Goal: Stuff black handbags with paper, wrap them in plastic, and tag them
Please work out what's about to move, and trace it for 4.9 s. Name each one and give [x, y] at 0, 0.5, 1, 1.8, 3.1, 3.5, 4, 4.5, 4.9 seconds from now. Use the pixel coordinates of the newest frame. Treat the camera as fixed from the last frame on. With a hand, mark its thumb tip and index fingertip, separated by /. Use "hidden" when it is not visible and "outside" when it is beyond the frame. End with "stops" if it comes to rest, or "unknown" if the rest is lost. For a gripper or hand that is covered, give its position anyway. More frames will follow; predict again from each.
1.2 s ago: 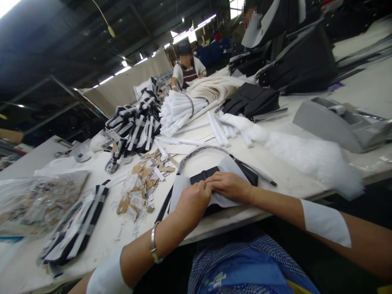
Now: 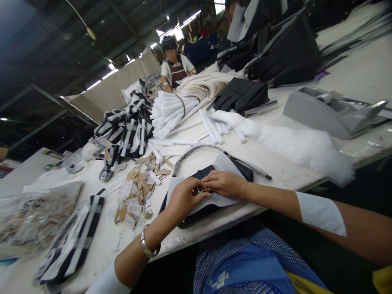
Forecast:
left hand: [208, 193]/[204, 192] [204, 189]/[203, 193] [201, 184]/[202, 188] [193, 170]/[191, 176] [134, 269]/[136, 266] [214, 218]/[207, 189] [203, 211]/[206, 198] [209, 216]/[207, 199] [206, 214]/[211, 201]
right hand: [207, 190]/[201, 189] [207, 191]/[200, 188] [206, 195]/[200, 188] [208, 195]/[201, 191] [208, 197]/[202, 193] [207, 195]/[203, 192] [208, 196]/[199, 187] [206, 192]/[201, 192] [220, 195]/[205, 186]

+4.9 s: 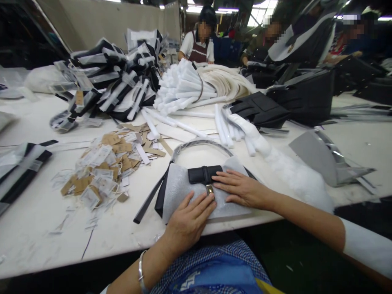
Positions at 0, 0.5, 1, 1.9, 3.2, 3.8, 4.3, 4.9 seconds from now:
long white foam tube: hidden hidden hidden hidden hidden hidden [182, 123] [193, 132]
left hand: [205, 217]/[217, 204] [204, 218]/[216, 205] [202, 221]/[215, 208] [210, 213]/[213, 208] [209, 226]/[220, 215] [208, 210]/[218, 194] [209, 207]/[216, 194] [208, 206]/[215, 194]
right hand: [225, 200]/[213, 187] [214, 193]/[207, 194] [209, 193]/[208, 196] [176, 141]/[177, 136] [226, 204]/[210, 194] [237, 166]/[228, 166] [167, 137]/[168, 129] [213, 137]/[212, 129]

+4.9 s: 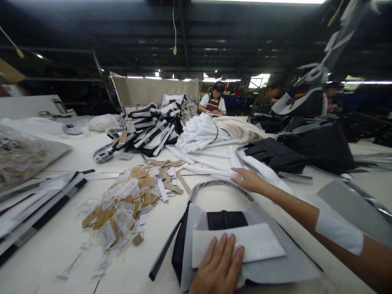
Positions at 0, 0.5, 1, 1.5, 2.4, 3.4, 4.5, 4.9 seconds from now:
black handbag with white protective sheet: [232, 238] [232, 238] [232, 238] [235, 241] [231, 238] [228, 241] [221, 231] [220, 228]
white rectangular foam pad: [238, 245] [237, 243] [235, 244] [237, 243] [232, 243] [229, 243] [220, 232] [220, 230]
long white foam tube: [211, 171] [209, 170] outside outside outside outside hidden hidden
left hand: [234, 268]/[242, 249] [236, 278]/[243, 249] [233, 277]/[243, 248] outside/[245, 246] [244, 274]/[251, 250] [233, 268]/[252, 251] [224, 250]/[243, 235] [227, 247]/[243, 230]
right hand: [231, 178]/[229, 170] [232, 178]/[228, 172] outside/[331, 290] [299, 282]/[292, 273] [280, 273]/[265, 256] [313, 282]/[292, 262] [328, 236]/[317, 223] [317, 220]/[309, 219]

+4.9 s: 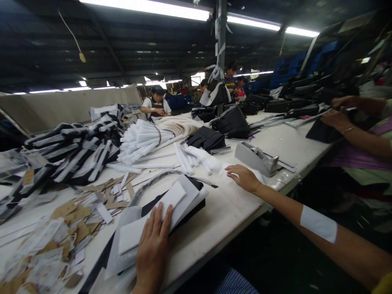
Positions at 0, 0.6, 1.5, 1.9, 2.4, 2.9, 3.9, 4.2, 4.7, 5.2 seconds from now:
black handbag with white protective sheet: [157, 216] [153, 215] [156, 212] [162, 212] [167, 220] [160, 223] stops
white rectangular foam pad: [154, 218] [151, 216] [152, 211] [159, 212] [166, 223] [158, 227] stops
thin white foam wrapping strip: [225, 171] [211, 177] [222, 251] [218, 253] [219, 251] [222, 252] [180, 190] [178, 191] [181, 184] [182, 183]
left hand: [166, 228]/[170, 208] [163, 228]/[166, 207] [163, 224]/[166, 202] [169, 225]/[174, 205] [174, 235]/[184, 218] [166, 240]/[177, 222] [168, 240]/[177, 222] stops
right hand: [228, 175]/[225, 176] [220, 183]/[218, 184] [185, 213]/[179, 210] [195, 224]/[192, 225] [179, 179]/[181, 182] [176, 184]/[179, 183] [172, 192]/[175, 188] [175, 196]/[179, 194] [172, 183]/[175, 183] [166, 175]/[170, 175]

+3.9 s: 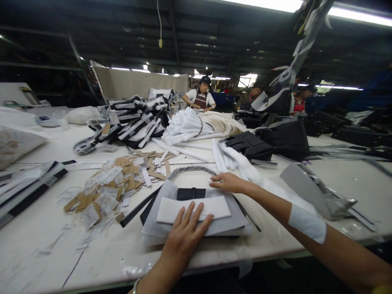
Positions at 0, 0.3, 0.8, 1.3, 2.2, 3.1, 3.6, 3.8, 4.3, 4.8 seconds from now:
thin white foam wrapping strip: [216, 186] [214, 186] [215, 181] [216, 180] [221, 196] [222, 207] stops
left hand: [200, 228]/[212, 216] [200, 227]/[212, 216] [200, 228]/[212, 216] [202, 228]/[212, 215] [199, 227]/[213, 215] [202, 230]/[212, 216] [217, 244]/[228, 224] [216, 241]/[226, 226] [215, 237]/[227, 225] [214, 234]/[228, 224]
right hand: [210, 185]/[210, 182] [210, 190]/[213, 190] [208, 176]/[209, 177] [203, 167]/[205, 168] [229, 207]/[221, 207] [234, 239]/[222, 233] [235, 241]/[225, 232] [242, 247]/[231, 242] [249, 251]/[252, 227] [258, 271]/[258, 244]

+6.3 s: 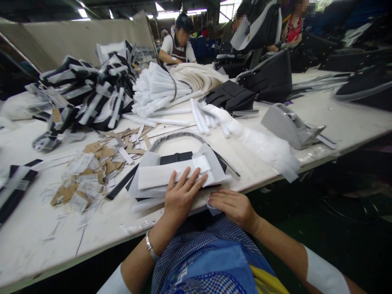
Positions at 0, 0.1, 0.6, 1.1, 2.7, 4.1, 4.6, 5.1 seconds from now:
right hand: [221, 205]/[209, 204] [221, 208]/[208, 207] [225, 216]/[212, 214] [227, 218]/[213, 217] [202, 163]/[205, 159] [336, 96]/[332, 110] [333, 130]/[333, 137] [322, 149]/[317, 149]

